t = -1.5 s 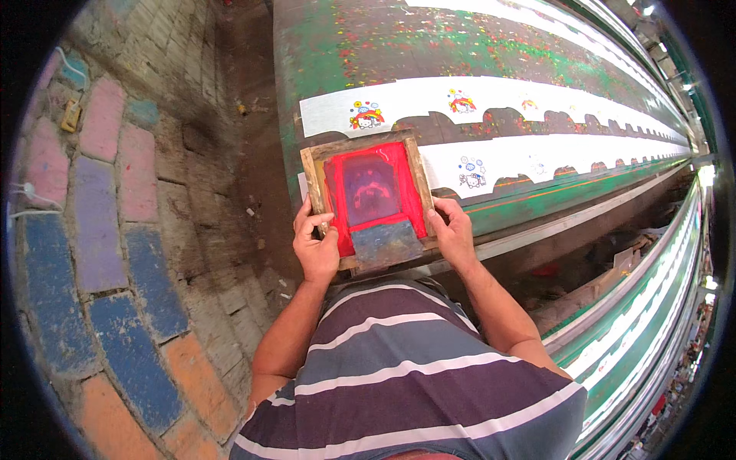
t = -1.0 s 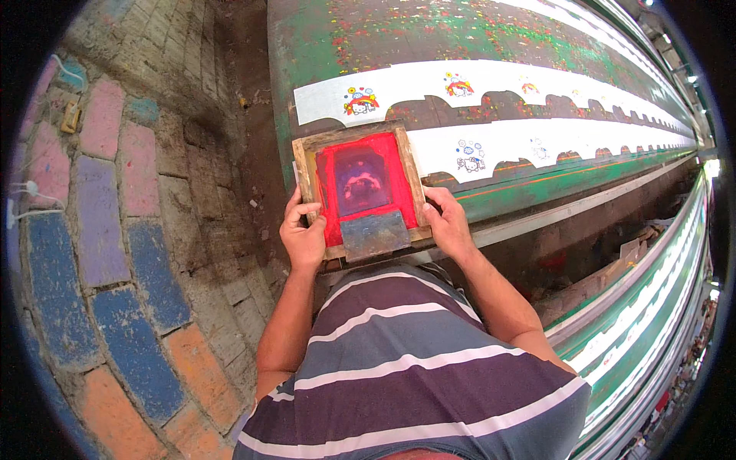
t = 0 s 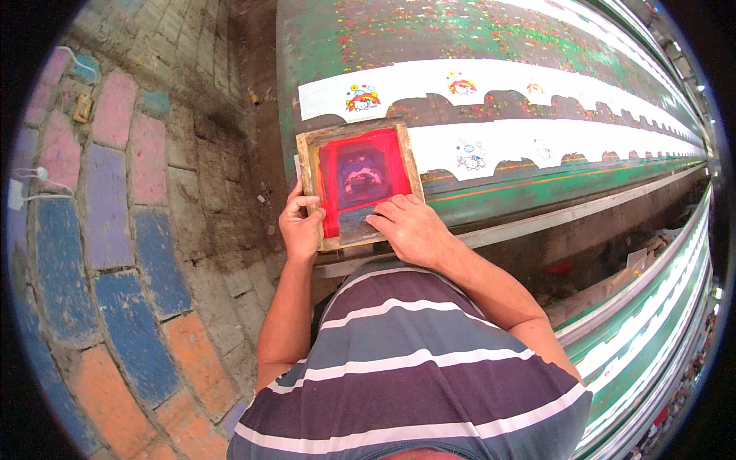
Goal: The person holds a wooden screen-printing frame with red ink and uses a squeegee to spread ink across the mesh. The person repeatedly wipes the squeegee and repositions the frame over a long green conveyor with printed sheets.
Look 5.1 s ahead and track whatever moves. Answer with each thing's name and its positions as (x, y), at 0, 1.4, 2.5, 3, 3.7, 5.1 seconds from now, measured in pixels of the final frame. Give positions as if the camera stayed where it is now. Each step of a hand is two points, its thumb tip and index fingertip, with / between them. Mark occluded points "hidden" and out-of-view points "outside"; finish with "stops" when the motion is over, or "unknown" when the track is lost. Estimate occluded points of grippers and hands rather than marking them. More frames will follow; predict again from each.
wooden screen-printing frame with red ink: (361, 185) (367, 187) (463, 165) (456, 165) (460, 166) (471, 163)
gray-blue flat squeegee: (366, 224) (367, 221) (476, 208) (486, 202) stops
left hand: (320, 210)/(317, 200) (327, 211)/(327, 206) (420, 192)/(425, 184) (417, 191)/(420, 182) (421, 193)/(423, 185) (427, 191)/(431, 174)
right hand: (387, 234)/(373, 219) (390, 233)/(371, 219) (515, 204)/(517, 188) (510, 220)/(510, 206) (502, 202)/(490, 194) (516, 203)/(518, 187)

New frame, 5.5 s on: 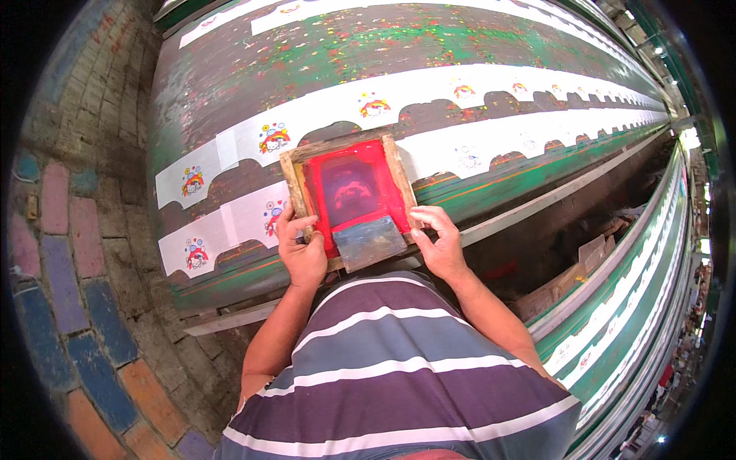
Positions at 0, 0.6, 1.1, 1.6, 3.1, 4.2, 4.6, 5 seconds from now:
wooden screen-printing frame with red ink: (350, 197) (373, 192) (376, 193) (381, 192) (425, 172) (455, 165) (463, 163) (465, 162)
gray-blue flat squeegee: (369, 243) (396, 231) (391, 231) (378, 167) (443, 216) (477, 201) (472, 160) (464, 142)
left hand: (314, 233)/(315, 220) (336, 226)/(334, 213) (339, 228)/(340, 217) (344, 226)/(345, 216) (389, 204)/(394, 200) (424, 194)/(428, 189) (428, 182)/(430, 175) (431, 184)/(437, 176)
right hand: (414, 231)/(411, 215) (426, 244)/(423, 229) (412, 238)/(398, 228) (405, 163)/(384, 158) (479, 207)/(478, 191) (491, 211)/(482, 199) (490, 157)/(476, 153) (483, 149)/(465, 139)

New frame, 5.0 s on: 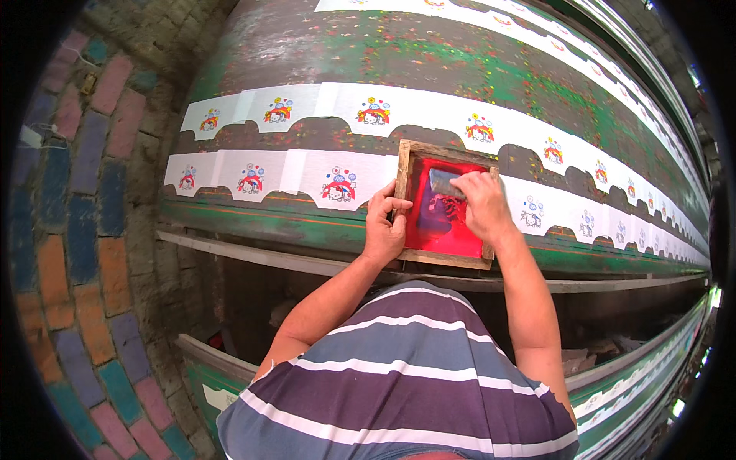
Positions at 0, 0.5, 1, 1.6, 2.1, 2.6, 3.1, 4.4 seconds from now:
wooden screen-printing frame with red ink: (446, 205) (444, 205) (448, 204) (522, 215) (523, 218) (513, 218) (521, 219) (536, 218)
gray-blue flat squeegee: (453, 184) (437, 248) (445, 251) (518, 258) (519, 258) (524, 259) (533, 201) (532, 260)
left hand: (401, 211)/(408, 205) (401, 210)/(404, 200) (400, 218)/(409, 208) (478, 226)/(486, 219) (472, 226)/(482, 219) (476, 228)/(482, 223) (483, 230)/(491, 223) (496, 230)/(503, 227)
right hand: (473, 199)/(455, 181) (451, 264)/(441, 248) (485, 258)/(491, 242) (548, 268)/(553, 254) (552, 272)/(558, 258) (530, 273)/(530, 260) (549, 207)/(539, 198) (560, 264)/(565, 251)

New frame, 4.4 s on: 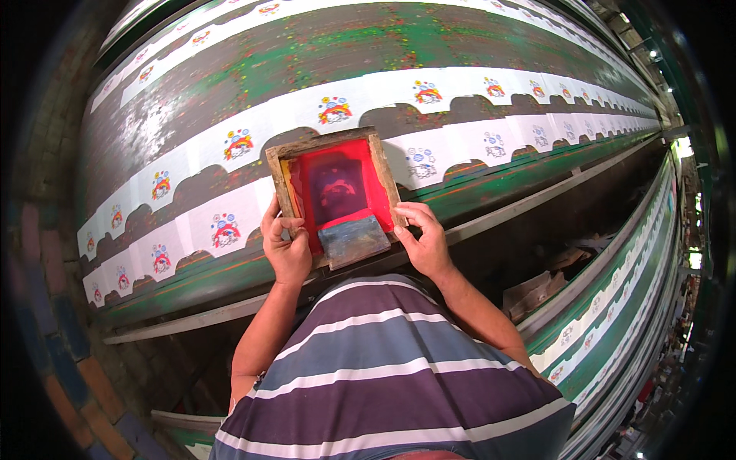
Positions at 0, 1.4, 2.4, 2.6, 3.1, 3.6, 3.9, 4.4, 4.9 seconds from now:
wooden screen-printing frame with red ink: (336, 195) (411, 178) (417, 176) (418, 174) (419, 171) (480, 153) (489, 153) (475, 157) (479, 158)
gray-blue flat squeegee: (353, 242) (431, 217) (425, 190) (432, 208) (434, 212) (493, 191) (501, 188) stops
left hand: (300, 229)/(301, 224) (377, 205)/(380, 202) (376, 196)/(379, 183) (377, 196)/(378, 183) (380, 202)/(382, 186) (447, 179)/(454, 168) (455, 179)/(459, 168) (451, 181)/(454, 171) (452, 181)/(456, 174)
right hand: (396, 228)/(396, 211) (444, 225)/(434, 213) (441, 197)/(427, 187) (446, 214)/(432, 206) (467, 200)/(468, 182) (520, 188)/(519, 174) (532, 184)/(530, 172) (525, 201)/(524, 188) (514, 191)/(505, 183)

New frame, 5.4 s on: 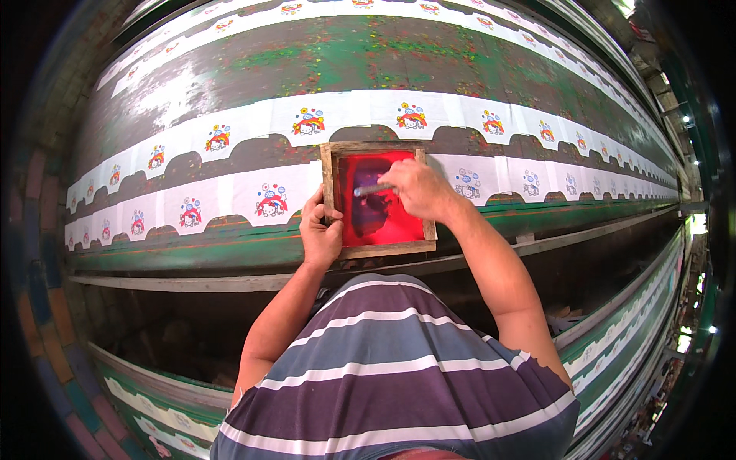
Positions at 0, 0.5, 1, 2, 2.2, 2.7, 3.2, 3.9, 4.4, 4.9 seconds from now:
wooden screen-printing frame with red ink: (377, 199) (376, 201) (376, 199) (464, 192) (465, 193) (453, 193) (457, 195) (460, 196) (458, 192) (504, 188)
gray-blue flat squeegee: (377, 189) (378, 194) (378, 240) (469, 231) (469, 231) (471, 225) (471, 213) (465, 203) (468, 232) (508, 226)
left hand: (336, 220)/(338, 218) (337, 222)/(339, 219) (334, 219)/(335, 218) (418, 211)/(423, 209) (416, 210)/(419, 209) (417, 212)/(419, 212) (422, 214)/(425, 212) (425, 215)/(429, 213) (421, 212)/(425, 211) (467, 203)/(474, 203)
right hand: (399, 188)/(385, 185) (399, 202)/(381, 191) (389, 259)/(379, 242) (506, 234)/(509, 220) (502, 239)/(506, 227) (483, 242)/(475, 231) (488, 212)/(477, 207) (480, 211)/(468, 201) (477, 251)/(474, 233) (533, 229)/(537, 216)

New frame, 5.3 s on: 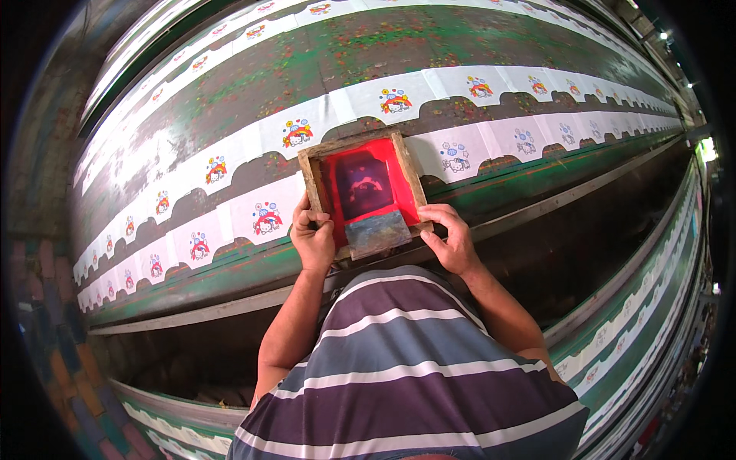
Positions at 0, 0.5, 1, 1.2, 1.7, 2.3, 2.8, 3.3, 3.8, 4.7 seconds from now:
wooden screen-printing frame with red ink: (363, 192) (363, 194) (362, 196) (366, 194) (369, 194) (369, 196) (363, 192) (442, 167) (453, 169) (434, 172)
gray-blue flat squeegee: (377, 233) (371, 238) (369, 238) (374, 235) (364, 173) (376, 222) (379, 234) (451, 213) (455, 211) (442, 213)
left hand: (327, 221)/(326, 219) (322, 225)/(320, 224) (325, 224)/(323, 224) (329, 223)/(327, 223) (326, 214)/(326, 206) (329, 216)/(326, 205) (329, 224)/(330, 208) (404, 197)/(410, 185) (411, 197)/(414, 188) (398, 198)/(397, 189)
right hand: (422, 234)/(421, 215) (428, 237)/(425, 221) (388, 248)/(377, 236) (382, 241)/(374, 234) (379, 170)/(364, 169) (391, 226)/(371, 218) (400, 238)/(400, 216) (495, 206)/(495, 189) (508, 207)/(506, 190) (547, 191)/(550, 179)

